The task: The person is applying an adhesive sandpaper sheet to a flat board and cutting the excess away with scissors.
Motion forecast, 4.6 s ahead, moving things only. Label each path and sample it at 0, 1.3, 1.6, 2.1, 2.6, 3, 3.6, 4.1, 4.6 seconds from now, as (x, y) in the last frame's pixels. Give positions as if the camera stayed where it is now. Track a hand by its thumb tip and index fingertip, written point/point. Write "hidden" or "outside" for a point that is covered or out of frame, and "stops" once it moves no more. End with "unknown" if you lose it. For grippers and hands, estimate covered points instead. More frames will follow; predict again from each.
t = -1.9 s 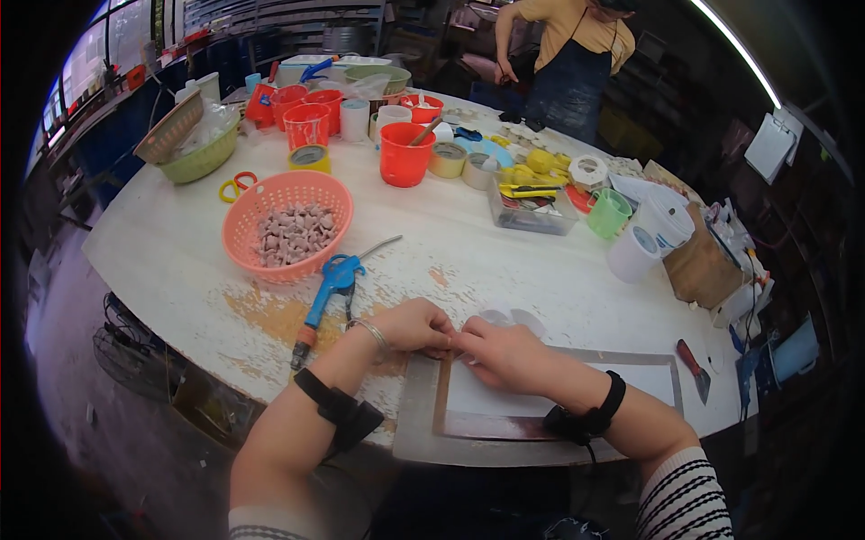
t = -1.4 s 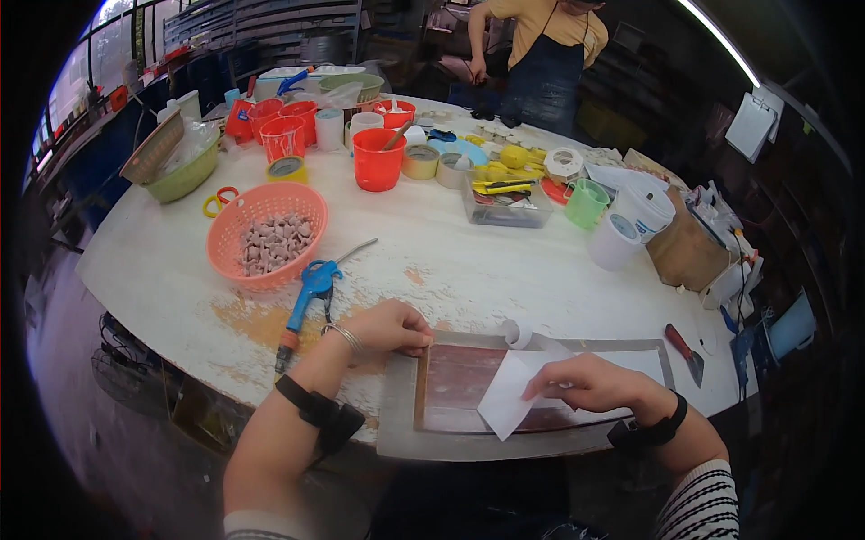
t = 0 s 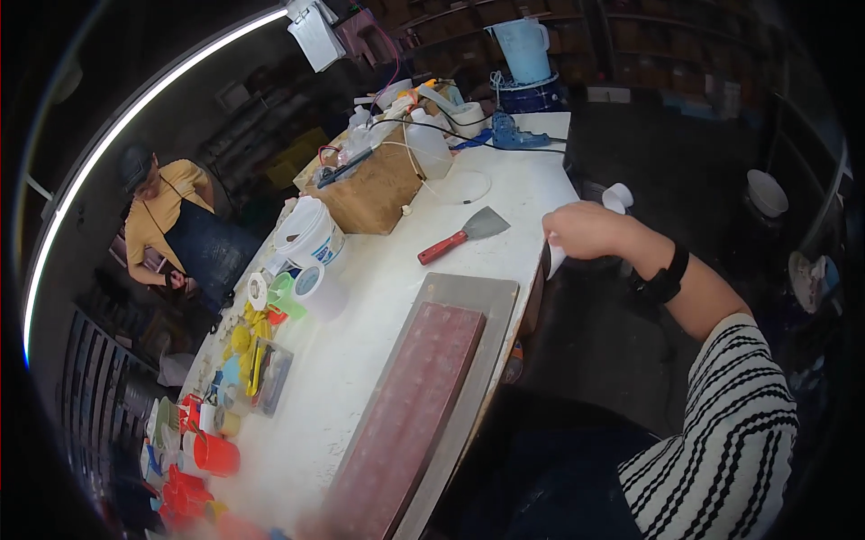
white adhesive sheet: (557, 251) (489, 445) (490, 471) (503, 486) (512, 443) (586, 350) (448, 434) (417, 422) (419, 421)
narrow curled white paper strip: (616, 198) hidden hidden (557, 459) (551, 390) (677, 243) (567, 353) (550, 367) (532, 380)
left hand: (318, 520)/(314, 518) (505, 522)/(496, 505) outside/(499, 536) (510, 504)/(498, 513) (509, 470)/(492, 468) (526, 468)/(523, 459) outside (353, 529)/outside (359, 530)/outside

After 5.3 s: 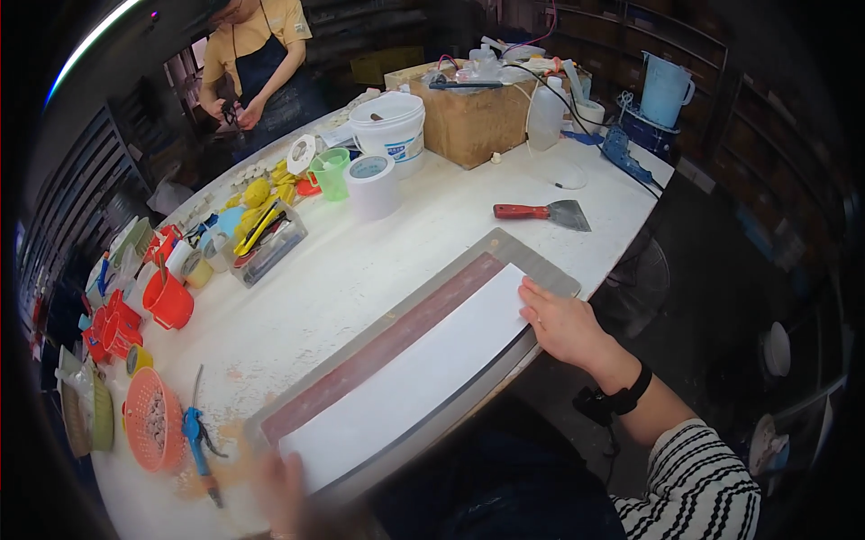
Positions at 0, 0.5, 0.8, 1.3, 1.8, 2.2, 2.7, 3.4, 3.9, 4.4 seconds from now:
white adhesive sheet: (412, 381) (418, 384) (413, 385) (423, 380) (421, 378) (436, 357) (433, 361) (372, 295) (387, 271) (379, 343)
narrow curled white paper strip: hidden hidden hidden hidden hidden (456, 443) (596, 321) (613, 331) (598, 323) (581, 315)
left hand: (292, 456)/(287, 469) (299, 448)/(295, 456) (298, 446)/(294, 453) (296, 445)/(296, 449) (283, 444)/(279, 453) (284, 439)/(277, 453) (261, 424)/(260, 424) (141, 257)/(173, 257) (164, 349)/(178, 344) (262, 410)/(254, 419)
right hand: (527, 314)/(527, 289) (351, 491)/(341, 450) (338, 495)/(324, 463) (359, 487)/(332, 466) (532, 324)/(523, 296) (379, 464)/(370, 449) (535, 319)/(527, 305) (521, 310)/(521, 297) (533, 240)/(524, 231) (491, 301)/(491, 292)

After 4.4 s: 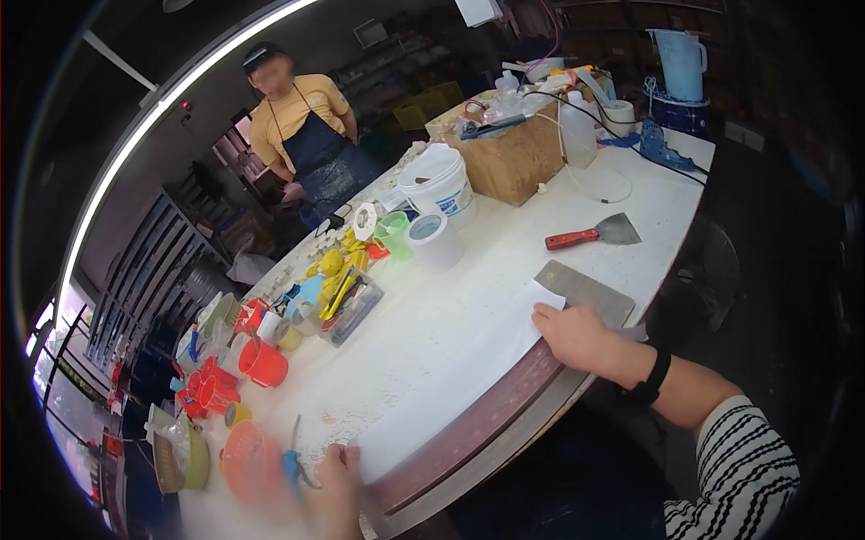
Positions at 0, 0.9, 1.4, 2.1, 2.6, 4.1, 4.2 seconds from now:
white adhesive sheet: (453, 385) (473, 355) (466, 370) (455, 380) (464, 374) (431, 393) (432, 399)
narrow curled white paper strip: (635, 332) (548, 332) (555, 353) (583, 372) (535, 390) (592, 283) (597, 291)
left hand: (353, 450)/(346, 458) (373, 468)/(362, 468) (363, 448)/(354, 451) (358, 452)/(351, 457) (348, 444)/(345, 449) (321, 448)/(320, 454) (325, 454)/(324, 460)
right hand: (549, 334)/(549, 326) (413, 454)/(414, 437) (425, 457)/(402, 434) (551, 326)/(543, 307) (460, 429)/(459, 421) (555, 321)/(530, 312) (555, 332)/(530, 324)

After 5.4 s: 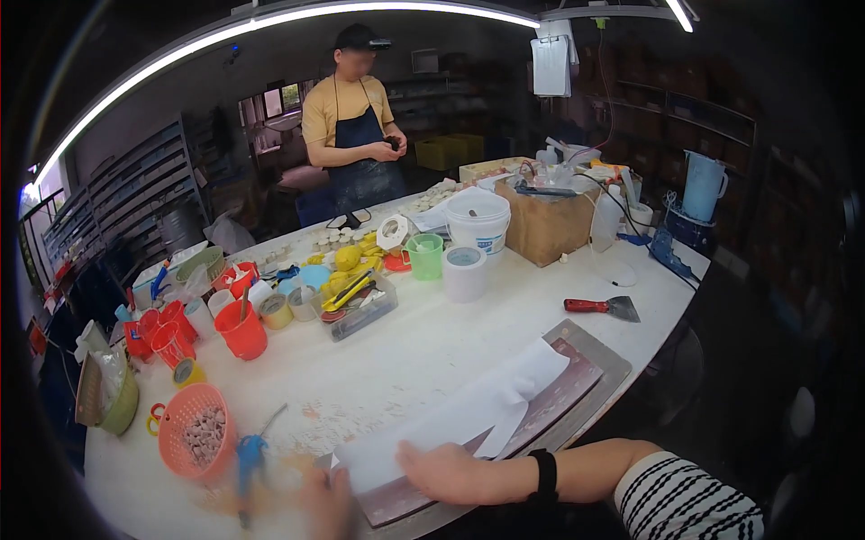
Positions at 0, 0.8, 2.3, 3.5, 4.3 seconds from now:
white adhesive sheet: (453, 416) (459, 422) (474, 408) (465, 414) (458, 416)
narrow curled white paper strip: (508, 412) (673, 366) hidden hidden (565, 463)
left hand: (346, 474)/(331, 464) (344, 474)/(337, 482) (344, 482)/(328, 468) (340, 479)/(323, 466) (329, 471)/(328, 469)
right hand: (421, 475)/(417, 462) (675, 286)/(682, 282) (448, 473)/(439, 457) (432, 476)/(416, 450) (431, 478)/(427, 446)

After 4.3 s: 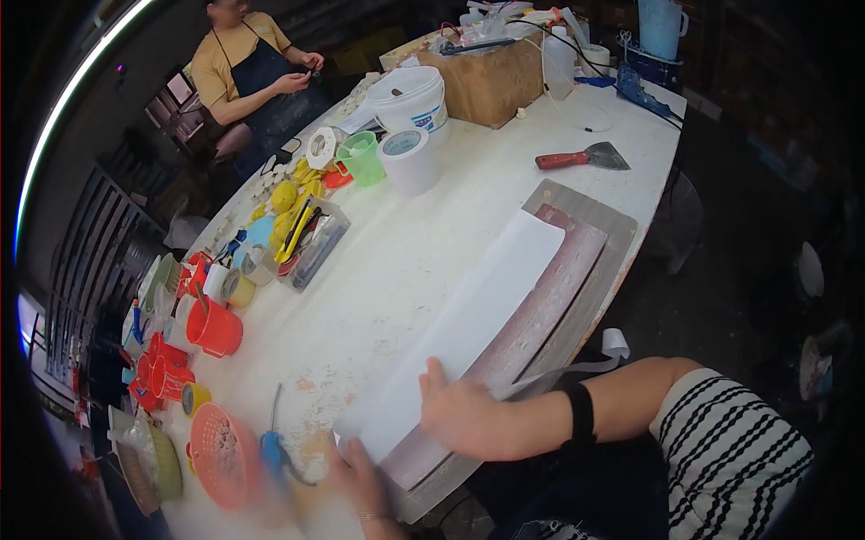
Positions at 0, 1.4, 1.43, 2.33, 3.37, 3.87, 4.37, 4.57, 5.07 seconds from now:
white adhesive sheet: (459, 331) (438, 338) (440, 340) (384, 273) (506, 315) (511, 318) (510, 310) (513, 229) (548, 198)
narrow curled white paper strip: (595, 359) (607, 340) (614, 337) hidden (667, 233) (580, 406) (679, 282) (670, 275) hidden
left hand: (350, 442)/(349, 437) (357, 441)/(343, 433) (356, 441)/(343, 434) (210, 293)/(219, 308) (366, 448)/(364, 455) (392, 460)/(384, 476) (293, 400)/(291, 362) (178, 220)/(270, 203) (256, 295)/(331, 249)
right hand: (452, 414)/(436, 379) (560, 270)/(552, 264) (557, 267)/(549, 260) (538, 275)/(548, 250) (615, 226)/(595, 215) (560, 355)/(523, 332) (600, 276)/(589, 241) (586, 290)/(589, 242) (608, 211)/(599, 204)

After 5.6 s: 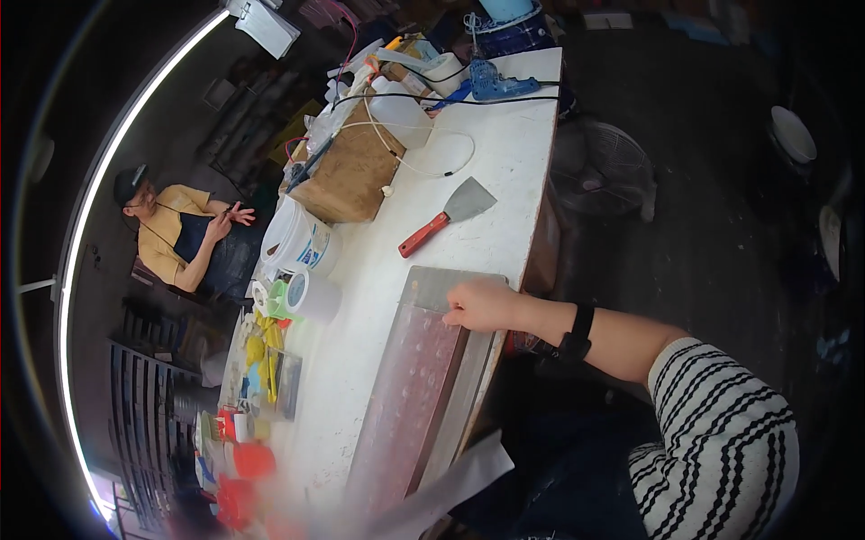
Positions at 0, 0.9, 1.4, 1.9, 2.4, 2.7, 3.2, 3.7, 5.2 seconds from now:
white adhesive sheet: (439, 493) hidden hidden (462, 463) (462, 435) (462, 441) (416, 455) hidden hidden
left hand: outside (442, 491)/(430, 474) (417, 538)/(385, 503) (443, 489)/(444, 483) (400, 488)/(402, 465) (395, 492)/(400, 473) (421, 508)/(440, 458) (404, 494)/(402, 457) (412, 499)/(421, 476)
right hand: (445, 319)/(461, 314) (459, 505)/(416, 446) (473, 529)/(453, 510) (455, 483)/(448, 470) (413, 523)/(392, 520) (414, 514)/(386, 508) (402, 484)/(388, 456) (422, 509)/(385, 484) (437, 516)/(411, 520)

